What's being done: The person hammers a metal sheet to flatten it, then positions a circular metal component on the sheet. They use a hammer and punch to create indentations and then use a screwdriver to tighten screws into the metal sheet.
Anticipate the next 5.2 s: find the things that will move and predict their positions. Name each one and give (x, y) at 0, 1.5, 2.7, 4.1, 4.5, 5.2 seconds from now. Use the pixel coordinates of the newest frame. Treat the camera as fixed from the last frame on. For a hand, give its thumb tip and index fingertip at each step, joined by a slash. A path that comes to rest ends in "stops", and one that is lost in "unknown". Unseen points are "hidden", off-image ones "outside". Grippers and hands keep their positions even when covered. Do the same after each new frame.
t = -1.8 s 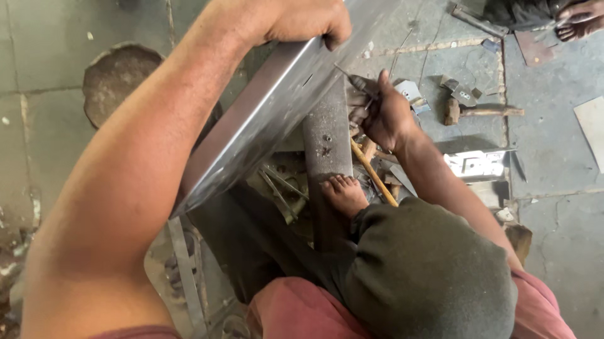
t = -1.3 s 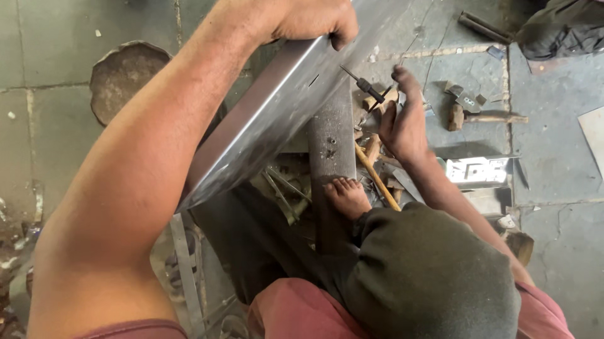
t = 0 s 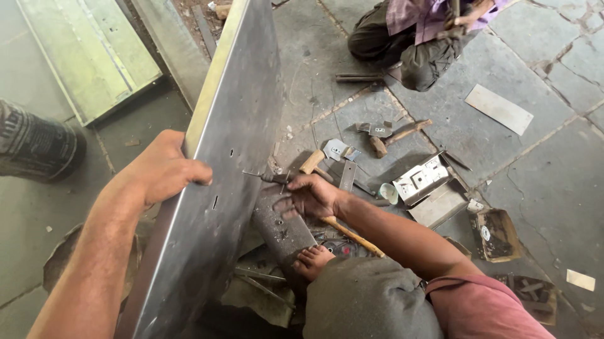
large folded sheet-metal panel: (225, 165) (210, 184) (216, 189) (199, 202) (196, 208) (191, 211)
T-handle screwdriver-like tap wrench: (272, 178) (273, 174) (302, 180) (226, 210) stops
left hand: (206, 175)/(198, 163) (204, 179)/(199, 163) (205, 178)/(179, 149) (186, 208)/(189, 182) (186, 205)/(184, 202) (188, 195)/(176, 200)
right hand: (285, 185)/(274, 166) (282, 186)/(268, 186) (295, 188)/(285, 171) (225, 218)/(224, 206) (228, 209)/(232, 198) (226, 206)/(241, 200)

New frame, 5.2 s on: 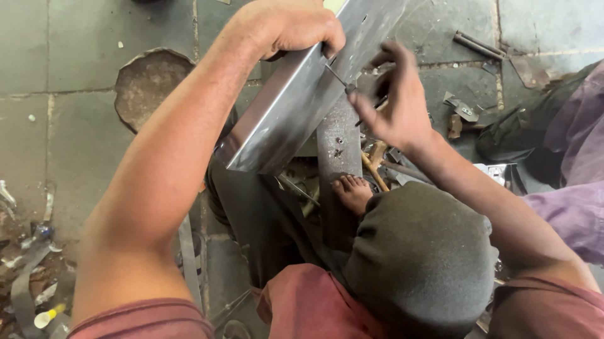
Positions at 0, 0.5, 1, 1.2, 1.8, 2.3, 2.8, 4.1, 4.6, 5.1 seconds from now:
large folded sheet-metal panel: (319, 68) (314, 73) (317, 76) (319, 75) (318, 76) (316, 79) (319, 77) stops
T-handle screwdriver-like tap wrench: (351, 89) (354, 90) (351, 94) (357, 95) (356, 94) (354, 94) (358, 97) (358, 98) (361, 100) (358, 95)
left hand: (329, 50)/(314, 47) (333, 52)/(319, 52) (332, 59)/(321, 59) (336, 61)/(326, 61) (337, 61)/(327, 59) (335, 64)/(323, 61) (334, 63)/(324, 55) (340, 69)/(327, 68) (345, 68)/(325, 62) (348, 63)/(333, 62)
right hand: (354, 85)/(363, 91) (362, 79)/(368, 104) (357, 87)/(357, 81) (368, 78)/(360, 79) (361, 88)/(369, 70) (362, 85)/(369, 71) (364, 72)/(363, 72) (361, 89)/(365, 73) (364, 90)/(358, 82) (374, 86)/(358, 80)

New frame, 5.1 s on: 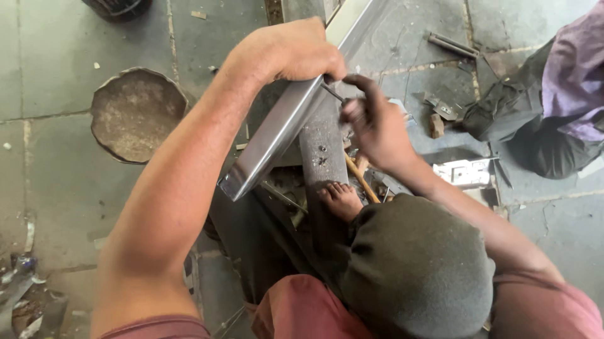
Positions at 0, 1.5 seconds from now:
right hand: (362, 94)/(345, 88) (347, 121)/(353, 88)

